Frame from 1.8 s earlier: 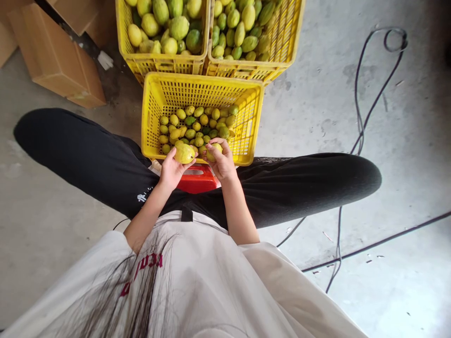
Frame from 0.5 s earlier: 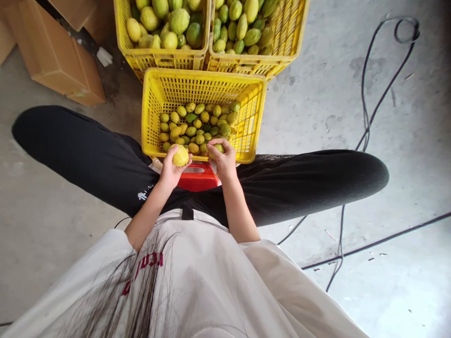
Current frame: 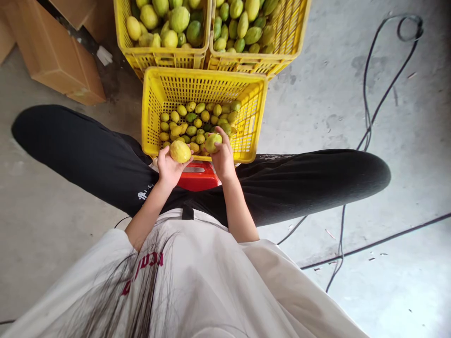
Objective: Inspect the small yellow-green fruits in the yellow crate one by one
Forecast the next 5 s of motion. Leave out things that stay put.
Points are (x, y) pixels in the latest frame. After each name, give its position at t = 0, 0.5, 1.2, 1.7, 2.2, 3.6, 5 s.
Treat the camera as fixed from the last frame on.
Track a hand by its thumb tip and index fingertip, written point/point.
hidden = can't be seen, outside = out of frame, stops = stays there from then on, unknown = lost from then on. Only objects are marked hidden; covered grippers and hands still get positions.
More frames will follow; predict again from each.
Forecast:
large yellow fruit: (180, 151) (183, 153) (181, 152) (188, 158) (185, 153) (183, 156) (187, 152)
left hand: (171, 142)/(179, 144) (181, 143)/(181, 145) (174, 138)/(182, 141) (195, 150)/(185, 147) (181, 147)/(183, 143) (182, 144)/(182, 146) (177, 140)/(185, 142)

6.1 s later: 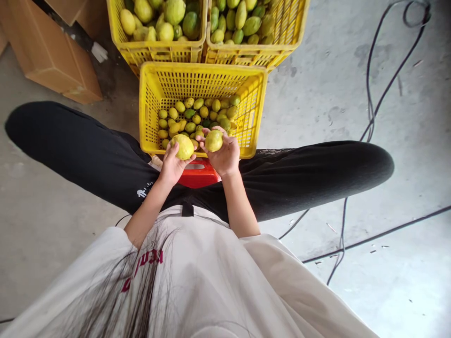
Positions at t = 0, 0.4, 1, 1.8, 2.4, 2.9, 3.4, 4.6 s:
large yellow fruit: (183, 146) (182, 149) (180, 145) (182, 149) (183, 155) (187, 147) (188, 156) (176, 154)
left hand: (177, 138)/(179, 140) (182, 143)/(181, 136) (172, 138)/(178, 130) (173, 138)/(178, 138) (180, 137)/(186, 141) (177, 138)/(182, 133) (194, 148)/(187, 144) (173, 142)/(173, 145)
right hand: (221, 130)/(216, 129) (215, 129)/(215, 131) (217, 128)/(218, 128) (217, 131)/(217, 126) (208, 130)/(215, 133) (221, 130)/(218, 124) (211, 130)/(212, 137) (194, 170)/(194, 166)

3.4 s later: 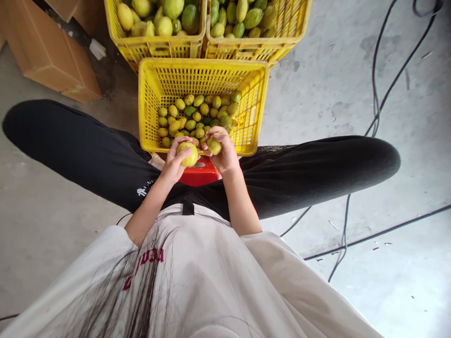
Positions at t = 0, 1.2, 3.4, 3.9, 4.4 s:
large yellow fruit: (187, 154) (176, 152) hidden hidden hidden
yellow plastic crate of small fruits: (202, 106) (202, 106) (199, 115) (198, 115) (200, 112)
red plastic stool: (198, 172) (198, 172) (195, 178) stops
left hand: (194, 146)/(187, 141) (172, 140)/(172, 143) (186, 173)/(186, 170) (194, 169)/(194, 166) (196, 165)/(196, 162)
right hand: (211, 127)/(212, 134) (194, 169)/(194, 164) (187, 157)/(189, 150) (194, 156)/(192, 150) (196, 153)/(196, 154)

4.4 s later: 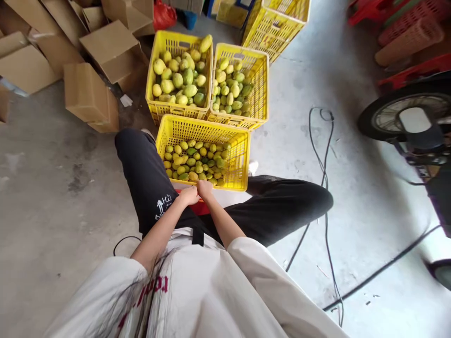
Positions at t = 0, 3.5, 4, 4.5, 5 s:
oval yellow fruit: hidden hidden hidden (205, 154) (220, 124)
small green fruit: hidden hidden hidden (199, 146) (226, 110)
left hand: (198, 195)/(197, 193) (199, 203)/(197, 204) (199, 202)/(197, 203) (201, 170)/(198, 165) (229, 129)/(224, 122)
right hand: (197, 185)/(196, 186) (206, 175)/(208, 171) unknown

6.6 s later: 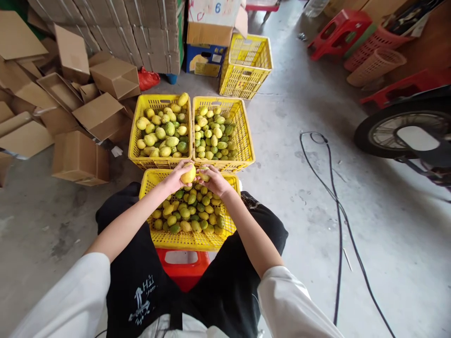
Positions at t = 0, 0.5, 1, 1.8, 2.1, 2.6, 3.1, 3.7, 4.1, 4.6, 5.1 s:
oval yellow fruit: (188, 174) (184, 165) (186, 169) (190, 175) (187, 167) (188, 174) (184, 169) (184, 165) (186, 168) (183, 164) (180, 166)
left hand: (197, 166)/(192, 164) (187, 154)/(182, 155) (191, 160)/(186, 157) (191, 165)/(192, 165) (185, 161)/(190, 155) (192, 164)/(192, 165) (187, 164)/(188, 161) (180, 159)/(189, 155) (184, 155)/(190, 158) (179, 157)/(185, 155) (174, 157)/(183, 157)
right hand: (198, 171)/(203, 168) (204, 164)/(203, 164) (206, 164)/(203, 165) (201, 166)/(203, 167) (210, 164)/(205, 160) (202, 165)/(203, 164) (204, 163)/(203, 163) (211, 162)/(207, 158) (204, 167)/(204, 160) (209, 167)/(205, 161) (209, 166)/(203, 161)

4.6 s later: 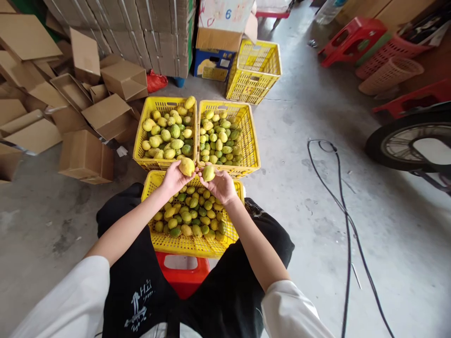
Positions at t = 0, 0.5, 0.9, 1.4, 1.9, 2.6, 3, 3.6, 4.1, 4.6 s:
left hand: (183, 160)/(190, 157) (178, 159)/(187, 160) (181, 159)/(190, 157) (176, 159)/(185, 158) (175, 161)/(184, 158) (177, 162)/(186, 157) (182, 161)/(188, 160) (179, 162)/(187, 157) (182, 161)/(189, 159) (193, 165)/(191, 165)

